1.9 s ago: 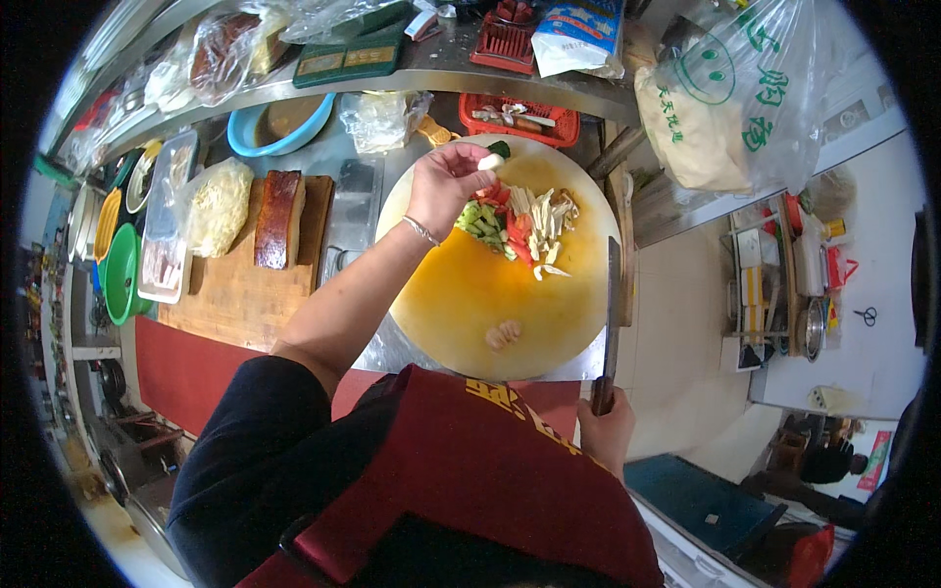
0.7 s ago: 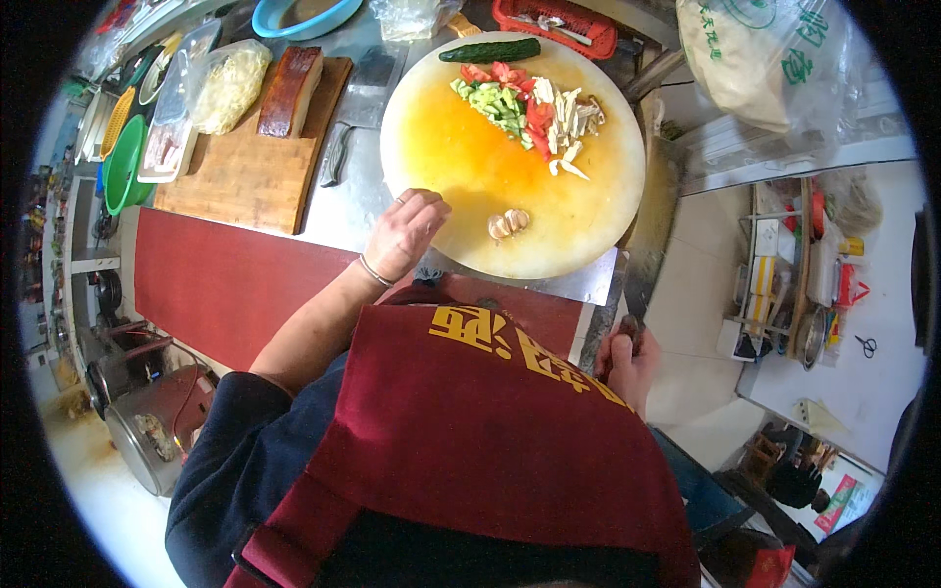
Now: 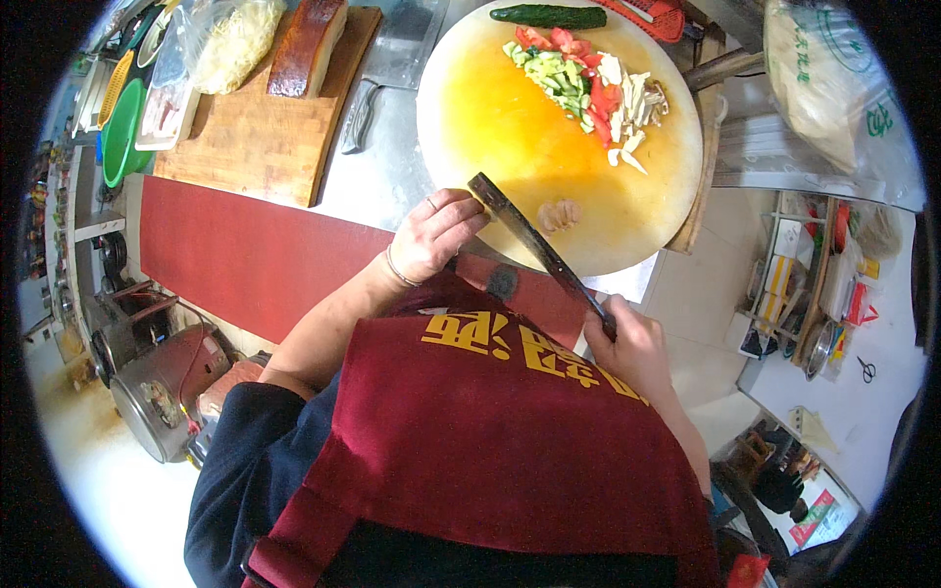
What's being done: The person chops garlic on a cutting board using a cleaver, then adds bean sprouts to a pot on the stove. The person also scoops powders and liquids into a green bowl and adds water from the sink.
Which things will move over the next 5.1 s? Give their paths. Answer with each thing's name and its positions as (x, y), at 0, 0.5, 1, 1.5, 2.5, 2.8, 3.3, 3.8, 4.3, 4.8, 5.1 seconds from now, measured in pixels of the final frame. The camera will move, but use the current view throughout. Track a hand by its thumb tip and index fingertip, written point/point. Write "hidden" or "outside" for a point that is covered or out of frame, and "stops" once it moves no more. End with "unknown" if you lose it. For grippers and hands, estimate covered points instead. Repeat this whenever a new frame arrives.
dark cleaver with wooden handle: (532, 243) (526, 251) (522, 241) (557, 192) (697, 287) (604, 290) (552, 229) (609, 224) (597, 167) (607, 169) (705, 189)
left hand: (466, 237)/(486, 213) (456, 242)/(476, 221) (455, 244)/(474, 223) (473, 243)/(486, 224) (471, 172)/(472, 159) (419, 210)/(420, 210) (308, 301)/(315, 306) (338, 350)/(340, 353) (466, 449)/(467, 451) (417, 453)/(416, 454) (387, 283)/(381, 270)
right hand: (585, 319)/(606, 314) (589, 328)/(618, 317) (594, 324)/(609, 314) (602, 298)/(612, 299) (635, 374)/(666, 351) (601, 374)/(619, 366) (574, 315)/(587, 301) (610, 321)/(626, 313) (641, 244)/(648, 235) (669, 274)/(663, 258) (713, 263)/(688, 284)

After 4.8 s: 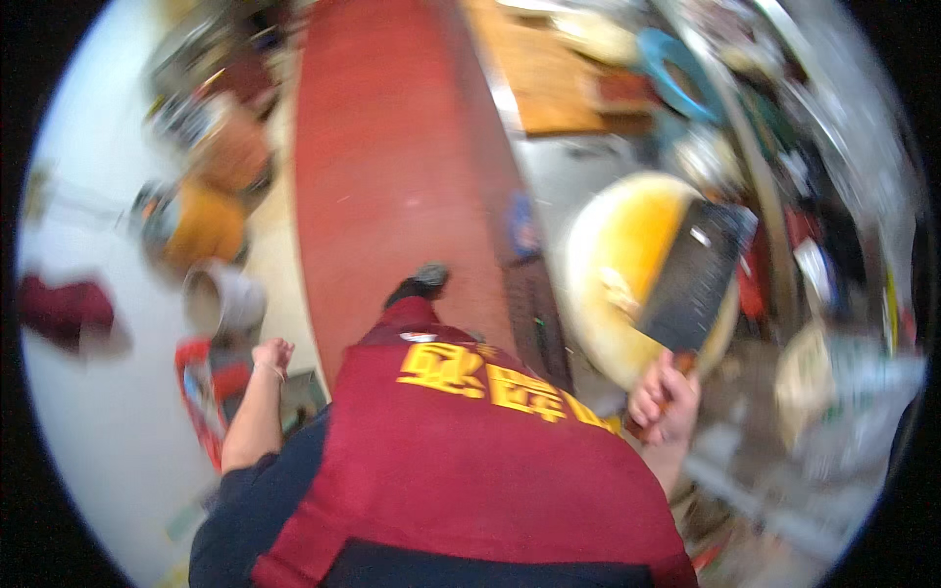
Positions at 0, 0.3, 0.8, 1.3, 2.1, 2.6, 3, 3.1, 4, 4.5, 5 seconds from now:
dark cleaver with wooden handle: (695, 279) (703, 361) (670, 318) (689, 369) (693, 353) stops
pale garlic clove: (625, 300) (625, 300) (625, 300) (625, 300) (646, 291) (651, 292) (639, 322) (640, 321) hidden hidden hidden
left hand: (281, 334)/(279, 334) (482, 218)/(488, 210) (655, 274)/(656, 264) (611, 256)/(621, 262) (646, 303)/(651, 291) (635, 257)/(640, 257) (611, 227)/(618, 236) (610, 221)/(611, 232) (610, 295)/(610, 291) (618, 239)/(623, 236) (612, 251)/(617, 249)
right hand: (665, 367)/(667, 358) (670, 410)/(646, 408) (627, 387)/(591, 387) (647, 373)/(646, 390) (662, 298)/(653, 288) (657, 301)/(655, 289) (643, 326)/(643, 318) (632, 322)/(639, 315) (627, 322)/(628, 318) (606, 304)/(613, 297) (611, 302)/(619, 300)

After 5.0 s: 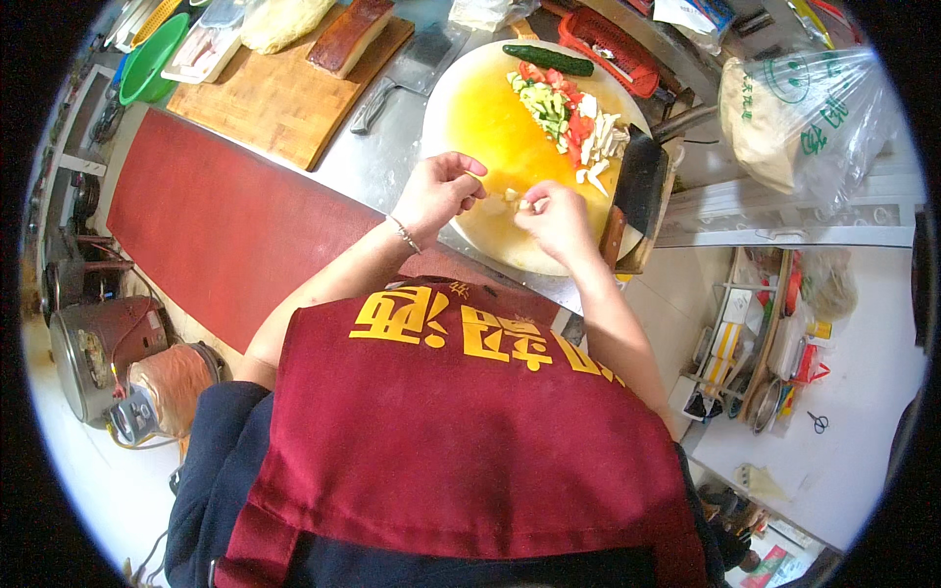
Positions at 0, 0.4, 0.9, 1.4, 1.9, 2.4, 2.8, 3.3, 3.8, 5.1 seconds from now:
pale garlic cloves: (529, 204) (543, 200) (549, 206) (556, 200) (551, 195) (550, 200) (552, 200) (540, 210) stops
left hand: (477, 183)/(481, 174) (519, 202)/(516, 198) (532, 197)/(532, 188) (501, 162)/(505, 173) (538, 201)/(529, 197) (535, 185)/(531, 189) (503, 162)/(500, 166) (441, 183)/(449, 194) (437, 270)/(460, 277) (327, 551)/(334, 555)
right hand: (525, 213)/(530, 203) (557, 202)/(549, 193) (565, 206)/(551, 197) (574, 202)/(561, 193) (569, 203)/(561, 187) (567, 205)/(555, 191) (560, 203)/(555, 192) (581, 193)/(568, 185) (480, 337)/(457, 297) (576, 291)/(598, 272)

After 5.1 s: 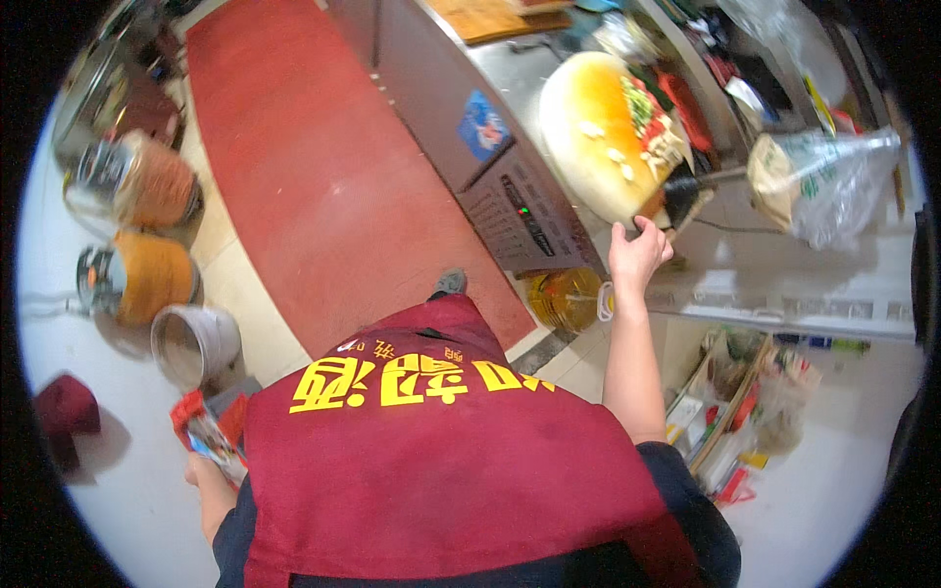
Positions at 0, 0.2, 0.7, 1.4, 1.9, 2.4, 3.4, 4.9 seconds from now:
dark cleaver with wooden handle: (675, 194) (674, 192) (686, 205) (671, 226) (632, 205) (593, 191) (653, 184) (647, 164)
left hand: (186, 439)/(189, 451) (176, 367)/(162, 380) (334, 184)/(334, 151) (338, 141)/(343, 149) (341, 167)/(343, 172) (344, 183)/(348, 187) (499, 111)/(502, 109) (637, 168)/(675, 148)
right hand: (619, 227)/(639, 221) (627, 214)/(653, 219) (665, 231)/(676, 237) (596, 256)/(603, 264) (590, 262)/(594, 266) (579, 264)/(592, 260) (620, 233)/(623, 242) (667, 219)/(639, 238)

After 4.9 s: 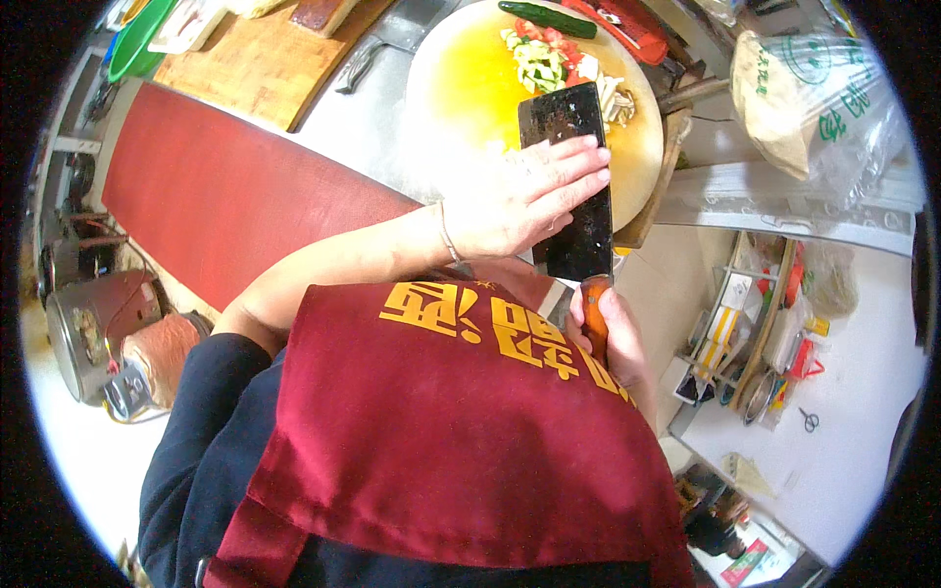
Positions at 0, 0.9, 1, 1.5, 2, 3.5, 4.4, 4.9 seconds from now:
dark cleaver with wooden handle: (570, 184) (593, 171) (589, 169) (551, 162) (534, 153) (520, 153) (517, 156) (511, 153)
left hand: (553, 213)/(599, 173) (514, 175)/(501, 130) (526, 172)/(516, 130) (510, 184)/(517, 163) (507, 181)/(515, 166) (501, 182)/(508, 172) (499, 182)/(504, 172) (496, 184)/(501, 176)
right hand: (613, 285)/(580, 318) (618, 263)/(620, 278) (621, 250)/(623, 257) (595, 234)/(601, 240) (579, 228)/(588, 230) (564, 228)/(573, 242) (560, 233)/(568, 244) (556, 233)/(564, 247)

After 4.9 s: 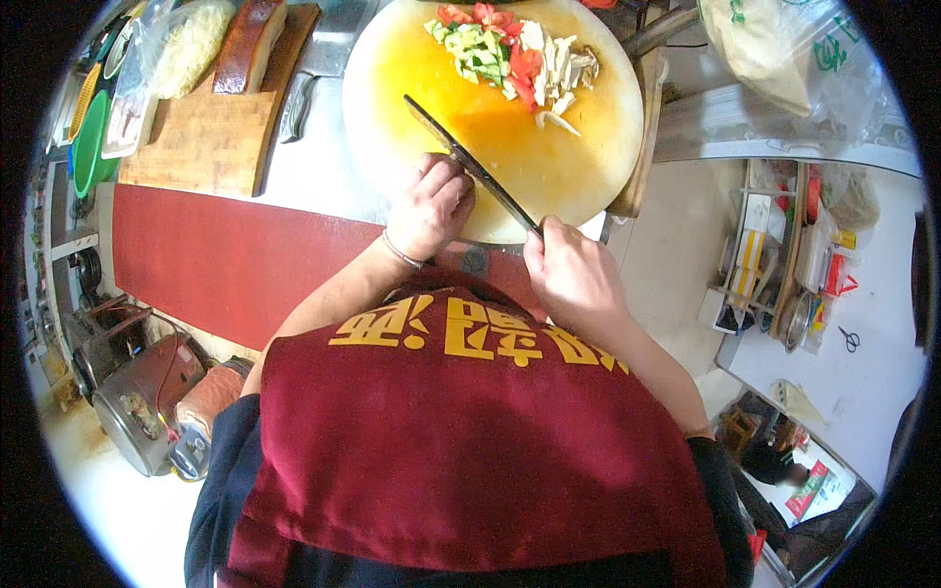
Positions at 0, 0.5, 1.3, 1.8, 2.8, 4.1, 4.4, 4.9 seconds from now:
dark cleaver with wooden handle: (469, 162) (477, 157) (464, 168) (455, 176) (458, 173) (486, 159) (475, 170) (476, 162)
pale garlic cloves: (464, 170) (459, 177) (473, 167) (470, 166) (470, 170) (449, 154) (453, 166) (458, 165)
left hand: (466, 192)/(468, 184) (455, 200)/(459, 183) (452, 199)/(457, 189) (446, 214)/(454, 197) (445, 204)/(450, 194) (464, 200)/(468, 187) (459, 198)/(460, 184) (472, 205)/(469, 192)
right hand: (535, 236)/(549, 244) (537, 237)/(551, 245) (523, 247)/(539, 248) (519, 256)/(536, 256) (523, 242)/(540, 246) (548, 228)/(562, 235) (540, 234)/(556, 239) (536, 232)/(550, 239)

